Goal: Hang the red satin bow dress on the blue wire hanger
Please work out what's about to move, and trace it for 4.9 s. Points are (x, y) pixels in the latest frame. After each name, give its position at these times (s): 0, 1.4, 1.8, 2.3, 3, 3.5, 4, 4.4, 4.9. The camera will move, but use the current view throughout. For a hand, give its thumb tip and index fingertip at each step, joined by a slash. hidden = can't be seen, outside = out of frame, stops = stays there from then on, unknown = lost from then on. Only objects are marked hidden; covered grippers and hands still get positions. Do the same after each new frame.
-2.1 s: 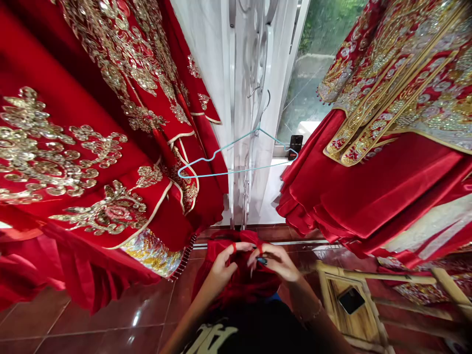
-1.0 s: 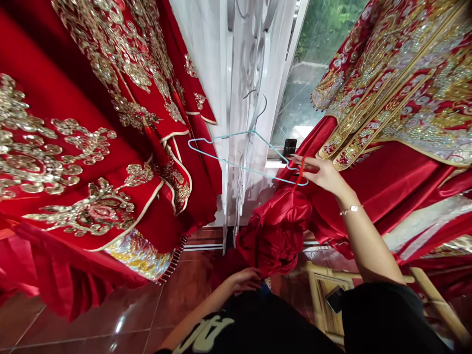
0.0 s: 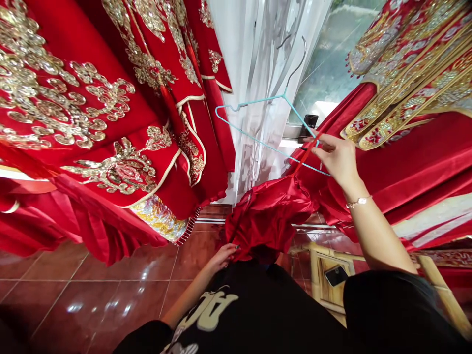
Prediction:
red satin bow dress: (267, 216) (247, 212) (248, 210) (264, 211) (250, 212) (256, 204) (258, 195) (255, 200) (251, 193)
blue wire hanger: (274, 126) (295, 130) (281, 126) (278, 126) (278, 126) (278, 126) (278, 126) (274, 130) (265, 127)
left hand: (242, 247)/(240, 251) (229, 134)/(234, 130) (210, 138)/(220, 123) (247, 230)/(244, 232) (198, 187)/(196, 177) (188, 154)/(183, 154) (210, 125)/(209, 123) (227, 128)/(229, 125) (216, 167)/(221, 165)
right hand: (309, 148)/(306, 138) (344, 137)/(343, 137) (335, 150)/(335, 138) (294, 177)/(295, 186) (306, 185)/(306, 185) (341, 178)/(377, 160) (337, 143)/(371, 101) (318, 149)/(318, 114) (330, 156)/(326, 148)

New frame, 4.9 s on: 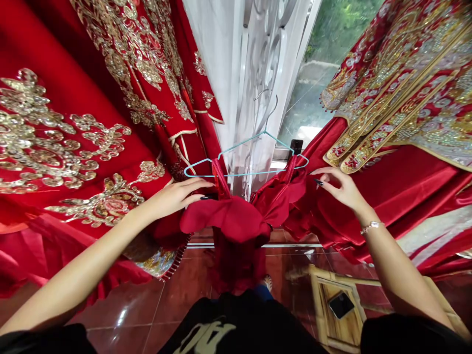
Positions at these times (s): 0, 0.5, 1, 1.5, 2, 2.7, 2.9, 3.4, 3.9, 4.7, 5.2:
red satin bow dress: (242, 221) (239, 224) (243, 214) (246, 210) (251, 213) (243, 217) (241, 217) (248, 214) (247, 212) (246, 219) (249, 218)
blue wire hanger: (254, 155) (254, 155) (259, 154) (264, 159) (265, 157) (254, 156) (253, 157) stops
left hand: (206, 197)/(211, 194) (195, 206)/(176, 207) (201, 157)/(187, 157) (250, 138)/(233, 140) (240, 153)/(256, 137) (198, 178)/(203, 172) (195, 174)/(193, 178) (246, 149)/(249, 147) (239, 153)/(241, 149) (230, 153)/(220, 156) (218, 166)/(216, 166)
right hand: (315, 183)/(310, 175) (298, 183)/(292, 183) (312, 157)/(304, 157) (299, 158)/(301, 164) (307, 143)/(305, 141) (283, 158)/(279, 144) (284, 155)/(273, 143) (291, 161)/(277, 146) (289, 162)/(276, 148) (291, 164)/(278, 150) (292, 166)/(280, 151)

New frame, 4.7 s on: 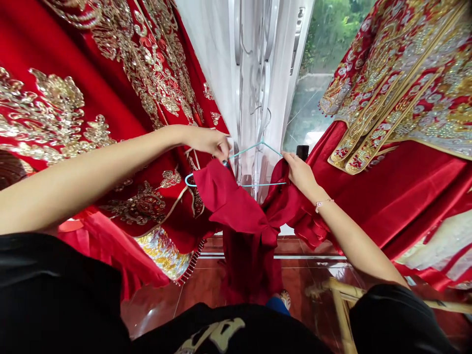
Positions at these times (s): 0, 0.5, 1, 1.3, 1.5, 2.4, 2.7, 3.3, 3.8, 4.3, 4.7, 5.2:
red satin bow dress: (251, 218) (254, 218) (253, 215) (250, 211) (252, 212) (254, 213) (250, 210) (253, 210) (258, 216) (256, 216) (244, 208) (238, 210)
left hand: (232, 159)/(225, 162) (224, 172)/(223, 172) (233, 162)/(228, 159) (243, 153)/(240, 153) (249, 154)/(257, 143) (223, 158)/(230, 155) (209, 145)/(217, 149) (209, 159)/(207, 164) (191, 150)/(189, 154) (214, 165)/(210, 152) (226, 163)/(232, 159) (235, 156)/(233, 156)
right hand: (292, 166)/(280, 155) (294, 168)/(281, 156) (291, 169)/(279, 157) (289, 171)/(276, 159) (290, 170)/(278, 157) (280, 153)/(275, 136) (293, 170)/(295, 160) (305, 183)/(311, 194) (303, 185)/(307, 191) (315, 189)/(320, 179) (253, 173)/(247, 168) (227, 176)/(225, 178)

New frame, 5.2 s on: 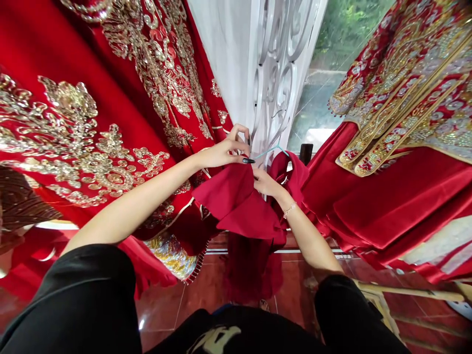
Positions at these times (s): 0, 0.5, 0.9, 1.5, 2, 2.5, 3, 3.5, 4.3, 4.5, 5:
red satin bow dress: (253, 216) (261, 215) (258, 221) (252, 220) (251, 222) (254, 218) (259, 222) (260, 222) (256, 218) (256, 220) (260, 223)
blue wire hanger: (267, 165) (274, 163) (270, 164) (265, 165) (265, 165) (267, 165) (274, 168) (273, 171) (273, 166) (272, 168) (276, 170)
left hand: (249, 161)/(246, 161) (253, 171)/(253, 152) (236, 172)/(246, 149) (226, 170)/(233, 157) (227, 171)/(236, 160) (224, 169)/(231, 157) (224, 174)/(228, 159) (224, 175)/(226, 158) (226, 173)/(228, 156) (227, 175)/(228, 156) (230, 174)/(228, 158)
right hand: (240, 181)/(237, 183) (326, 190)/(327, 184) (298, 175)/(299, 151) (309, 177)/(310, 160) (311, 179)/(313, 162) (316, 181)/(312, 162) (313, 180)/(308, 162) (311, 179)/(306, 164) (310, 176)/(308, 166) (311, 177)/(311, 169) (312, 181)/(310, 171)

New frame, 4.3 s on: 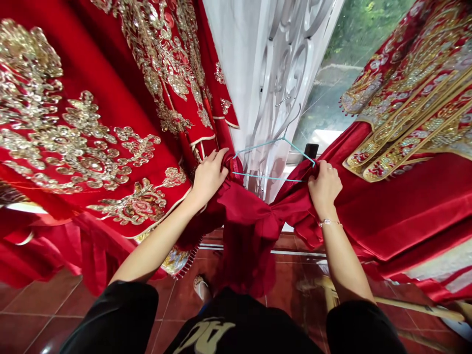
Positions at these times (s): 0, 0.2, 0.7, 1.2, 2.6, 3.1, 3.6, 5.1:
red satin bow dress: (252, 218) (253, 220) (256, 224) (259, 214) (273, 274) (273, 275) (271, 276) (256, 274)
right hand: (315, 177)/(313, 166) (316, 178)/(316, 169) (316, 182)/(315, 171) (338, 177)/(342, 174) (319, 258)/(332, 257) (314, 262)/(327, 261) (307, 261)/(319, 259) (287, 260)/(292, 253)

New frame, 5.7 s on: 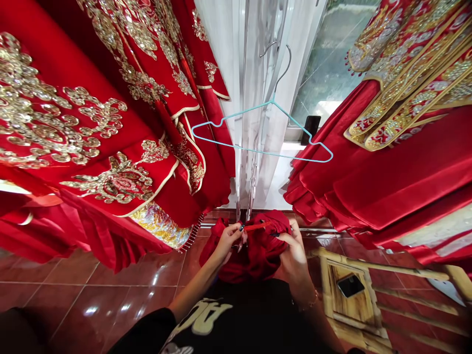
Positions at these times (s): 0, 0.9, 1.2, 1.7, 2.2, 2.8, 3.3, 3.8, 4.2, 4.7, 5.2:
red satin bow dress: (251, 251) (244, 250) (266, 236) (282, 217) (270, 216) (249, 226) (265, 220) (270, 217) (260, 221) (257, 234) (244, 226)
blue wire hanger: (264, 131) (264, 131) (264, 131) (264, 131) (248, 131) (231, 136) (264, 127) (248, 140) (257, 129) (264, 134) (278, 136)
left hand: (246, 227)/(243, 235) (247, 239)/(249, 224) (208, 244)/(215, 226) (231, 258)/(237, 239) (219, 248)/(218, 228) (200, 228)/(199, 213) (207, 228)/(206, 214) (204, 221)/(203, 206) (196, 226)/(194, 213) (197, 219)/(196, 207) (167, 133)/(166, 125)
right hand: (277, 235)/(284, 230) (274, 222)/(265, 209) (332, 186)/(331, 173) (321, 140)/(317, 133) (300, 141)/(300, 139) (293, 168)/(280, 160) (317, 155)/(318, 140) (329, 144)/(331, 128) (309, 150)/(307, 138) (305, 157)/(305, 148) (332, 146)/(322, 147)

